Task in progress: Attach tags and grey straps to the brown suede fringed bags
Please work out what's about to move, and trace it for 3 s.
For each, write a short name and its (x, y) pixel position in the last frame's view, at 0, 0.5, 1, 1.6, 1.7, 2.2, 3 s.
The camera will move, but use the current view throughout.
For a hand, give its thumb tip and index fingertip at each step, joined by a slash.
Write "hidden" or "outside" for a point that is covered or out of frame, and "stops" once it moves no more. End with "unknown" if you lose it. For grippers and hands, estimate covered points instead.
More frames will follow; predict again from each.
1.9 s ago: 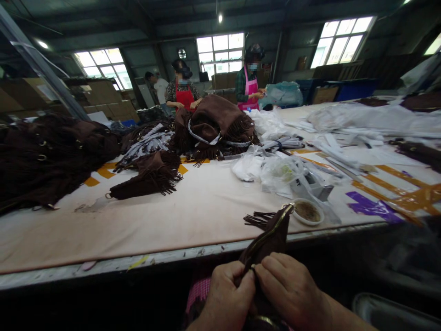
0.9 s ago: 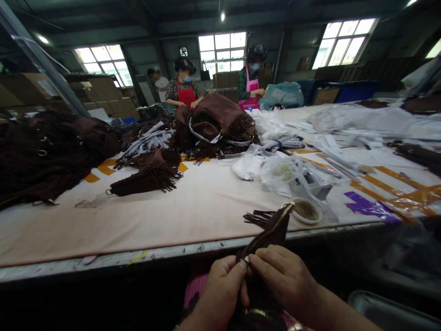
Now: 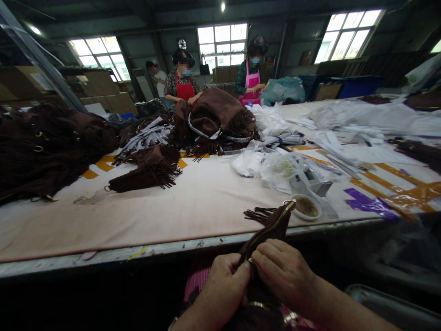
left hand: (253, 263)/(251, 282) (256, 264)/(254, 284) (252, 259)/(252, 280) (252, 266)/(255, 284) (248, 260)/(250, 279) (262, 277)/(259, 265) (251, 270)/(261, 276)
right hand: (258, 268)/(251, 270) (263, 253)/(256, 258) (264, 274)/(258, 268) (258, 264)/(251, 270) (264, 270)/(266, 281) (308, 265)/(305, 274) (251, 256)/(251, 263)

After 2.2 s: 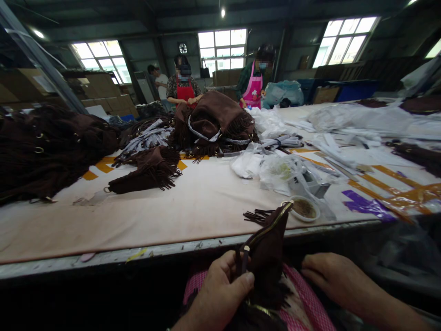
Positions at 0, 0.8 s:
brown suede fringed bag: (265, 268) (258, 278)
left hand: (259, 277)/(256, 265) (249, 270)/(259, 276)
right hand: (306, 266)/(302, 275) (249, 257)/(249, 263)

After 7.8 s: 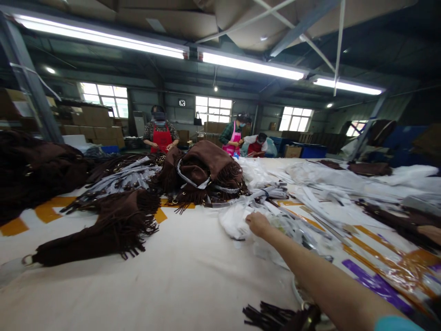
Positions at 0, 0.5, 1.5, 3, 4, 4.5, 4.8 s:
small white tissue paper piece: (243, 225) outside outside outside outside outside outside
right hand: (243, 222)/(245, 221) outside outside outside outside outside outside

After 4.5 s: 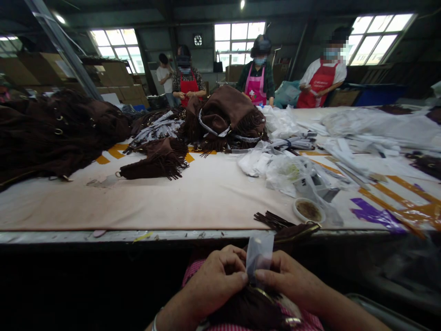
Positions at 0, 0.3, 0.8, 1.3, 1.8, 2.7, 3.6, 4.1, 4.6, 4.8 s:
brown suede fringed bag: (256, 299) (255, 300) (254, 298) (253, 296) (254, 297) (257, 298) (286, 252) (298, 232) (273, 248) (251, 290)
small white tissue paper piece: (259, 254) (249, 253) (254, 252) (253, 254) (259, 255) (254, 275) hidden hidden (249, 248) (243, 248)
left hand: (250, 280)/(246, 285) (249, 286)/(244, 288) (252, 280)/(252, 287) (249, 271)/(245, 280) (252, 280)/(252, 287) (251, 273)/(255, 283) unknown
right hand: (256, 276)/(250, 286) (252, 274)/(247, 288) (253, 274)/(256, 291) (255, 282)/(248, 288) (255, 285)/(247, 286) (264, 272)/(254, 279) unknown

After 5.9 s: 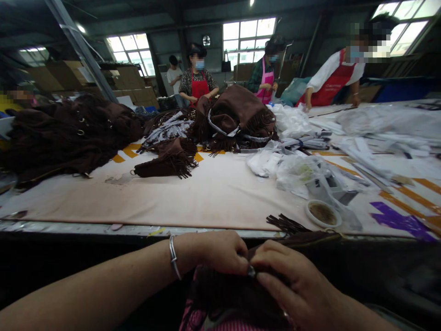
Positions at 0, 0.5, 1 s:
brown suede fringed bag: (243, 292) (254, 288) (254, 289)
left hand: (245, 270)/(241, 275) (251, 271)/(242, 271) (252, 276)/(247, 278)
right hand: (259, 279)/(249, 279) (268, 287)/(268, 286) (263, 276)/(260, 284)

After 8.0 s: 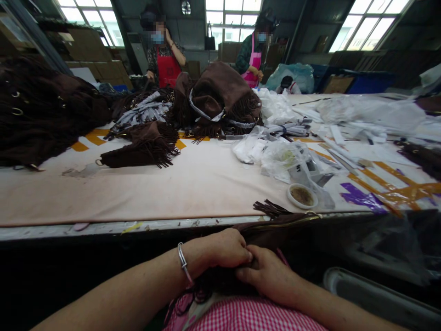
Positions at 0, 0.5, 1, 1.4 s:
brown suede fringed bag: (229, 276) (235, 267) (234, 265) (252, 267)
small white tissue paper piece: (248, 256) (246, 249) (245, 241) (238, 227)
left hand: (249, 259)/(245, 267) (248, 250)/(239, 257) (250, 235)/(241, 250) (249, 249)/(240, 252)
right hand: (242, 274)/(238, 264) (245, 254)/(243, 253) (238, 247)/(244, 250) (242, 239)/(247, 248)

